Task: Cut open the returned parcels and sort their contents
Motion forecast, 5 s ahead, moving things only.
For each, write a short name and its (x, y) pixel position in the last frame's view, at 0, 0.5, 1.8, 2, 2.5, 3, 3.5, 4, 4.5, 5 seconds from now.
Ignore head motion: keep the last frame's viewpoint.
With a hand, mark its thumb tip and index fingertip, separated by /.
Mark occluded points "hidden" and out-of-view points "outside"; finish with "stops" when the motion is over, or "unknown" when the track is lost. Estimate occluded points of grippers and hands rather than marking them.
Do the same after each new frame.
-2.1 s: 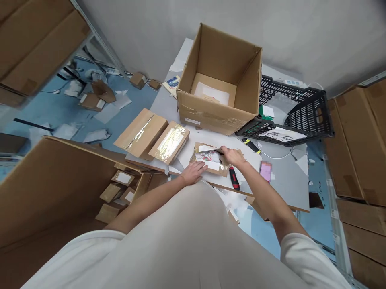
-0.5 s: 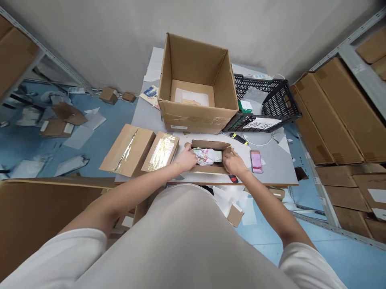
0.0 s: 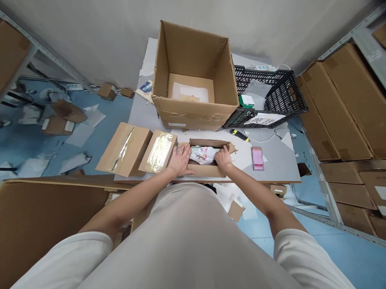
small cardboard parcel with torn flaps: (209, 157) (205, 157) (211, 157) (211, 155) (209, 135) (223, 132) stops
green and white product box: (204, 155) (201, 154) (208, 150) (208, 147) (245, 149) (208, 165) (211, 166) (210, 167) (207, 168) (207, 168)
crumpled white packing paper: (215, 153) hidden (204, 162) (203, 158) (209, 150) (220, 135) stops
left hand: (196, 171)/(193, 149) (198, 171)/(193, 148) (200, 179)/(198, 159) (195, 169)/(201, 163) (196, 145)/(203, 142) (198, 161)/(202, 151) (210, 171)/(207, 156) (199, 173)/(208, 159) (208, 175)/(207, 156) (207, 173)/(207, 157)
right hand: (218, 158)/(217, 157) (211, 158)/(213, 153) (208, 156)/(204, 147) (211, 153)/(206, 143) (245, 162)/(238, 146) (210, 173)/(203, 164) (212, 175)/(212, 164) (216, 172)/(214, 161) (206, 170)/(209, 163) (214, 169)/(214, 156)

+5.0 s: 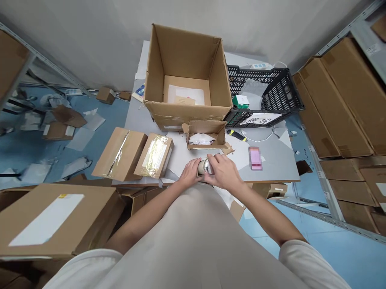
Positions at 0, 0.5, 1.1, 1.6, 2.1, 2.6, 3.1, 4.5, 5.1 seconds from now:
green and white product box: (202, 171) (206, 171) (211, 172) (211, 172) (211, 172) (211, 172) (211, 172) (199, 171) (203, 170)
cream thermos bottle: (205, 167) (219, 156) (214, 142) (212, 141) (216, 143) (215, 142) (214, 143) (217, 166) (202, 169)
left hand: (203, 175)/(202, 160) (210, 180)/(197, 153) (205, 171)/(208, 157) (210, 167)/(199, 151) (204, 162)/(208, 154) (194, 159)/(206, 155) (199, 166)/(206, 158) (206, 179)/(204, 162) (202, 179)/(197, 157)
right hand: (208, 172)/(208, 159) (227, 149)/(227, 138) (231, 129)/(222, 111) (226, 125)/(228, 109) (227, 126)/(225, 115) (234, 126)/(228, 114) (234, 124)/(226, 115) (224, 175)/(230, 162) (202, 183)/(201, 169)

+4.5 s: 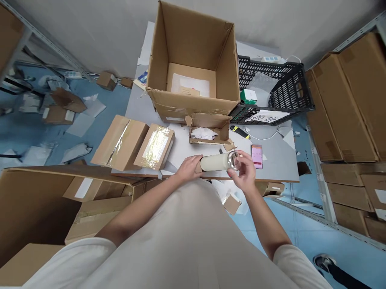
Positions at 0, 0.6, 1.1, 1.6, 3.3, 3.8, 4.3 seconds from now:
small cardboard parcel with torn flaps: (209, 129) (209, 129) (209, 129) (209, 129) (209, 129) (202, 146) (200, 147)
green and white product box: (200, 166) (204, 165) (206, 166) (202, 164) (258, 98) stops
cream thermos bottle: (218, 162) (203, 164) hidden hidden hidden hidden hidden
left hand: (206, 175)/(205, 157) (202, 174)/(198, 152) (202, 174)/(203, 164) (193, 170)/(194, 152) (192, 152)/(182, 139) (186, 158)/(179, 148) (188, 161)/(182, 152)
right hand: (226, 172)/(233, 160) (202, 178)/(202, 164) (207, 177)/(208, 165) (200, 172)/(196, 159) (260, 119)/(263, 111) (215, 154)/(215, 149) unknown

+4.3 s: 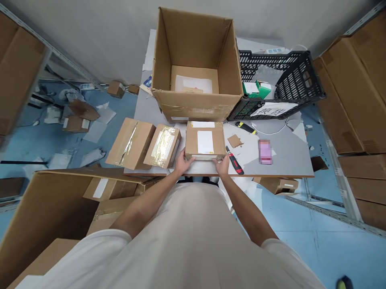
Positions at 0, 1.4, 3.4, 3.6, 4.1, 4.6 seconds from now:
small cardboard parcel with torn flaps: (205, 141) (245, 169) hidden hidden hidden hidden
crumpled white packing paper: (209, 131) (209, 131) (216, 142) (243, 166) (273, 243) hidden

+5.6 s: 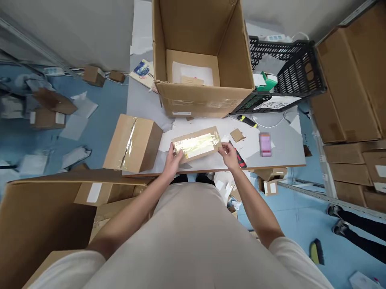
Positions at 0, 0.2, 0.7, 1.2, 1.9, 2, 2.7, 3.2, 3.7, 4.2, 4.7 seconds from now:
small parcel with shiny yellow tape: (197, 144) (212, 147) (210, 147) (210, 148) (205, 147) (206, 146) (208, 149) (208, 146) (206, 148) (208, 147) (208, 145)
left hand: (182, 151)/(175, 141) (199, 148)/(192, 136) (200, 159)/(194, 144) (195, 147)/(191, 143) (196, 162)/(190, 151) (196, 160)/(191, 151) (194, 152)/(191, 149) (193, 156)/(191, 152) (187, 151)/(188, 149) (194, 159)/(191, 155) (196, 151)/(189, 145)
right hand: (219, 148)/(219, 145) (229, 160)/(231, 155) (225, 163)/(229, 147) (232, 148)/(228, 145) (223, 161)/(223, 149) (223, 159)/(223, 149) unknown

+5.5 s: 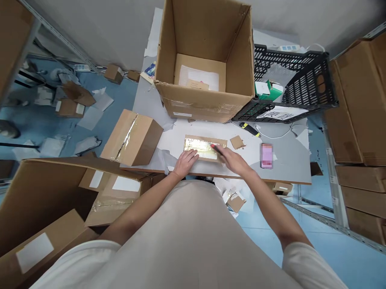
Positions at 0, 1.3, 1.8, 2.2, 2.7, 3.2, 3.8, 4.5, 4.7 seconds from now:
red and black utility knife: (217, 150) (203, 147) (204, 148) (205, 149) (207, 149) (223, 153) (243, 155) (243, 158) (241, 161)
left hand: (194, 160)/(200, 158) (194, 159)/(200, 156) (195, 159)/(200, 156) (194, 159)/(199, 157) (194, 159)/(199, 157) (196, 162)/(203, 159) (197, 160)/(205, 157) (214, 161)/(212, 139) (213, 161)/(213, 136)
right hand: (225, 158)/(219, 146) (213, 150)/(196, 146) (211, 151)/(196, 147) (212, 154)/(198, 147) (215, 155)/(201, 148) (233, 161)/(220, 154) (259, 164)/(240, 155) (245, 165)/(244, 156) (242, 166)/(242, 157)

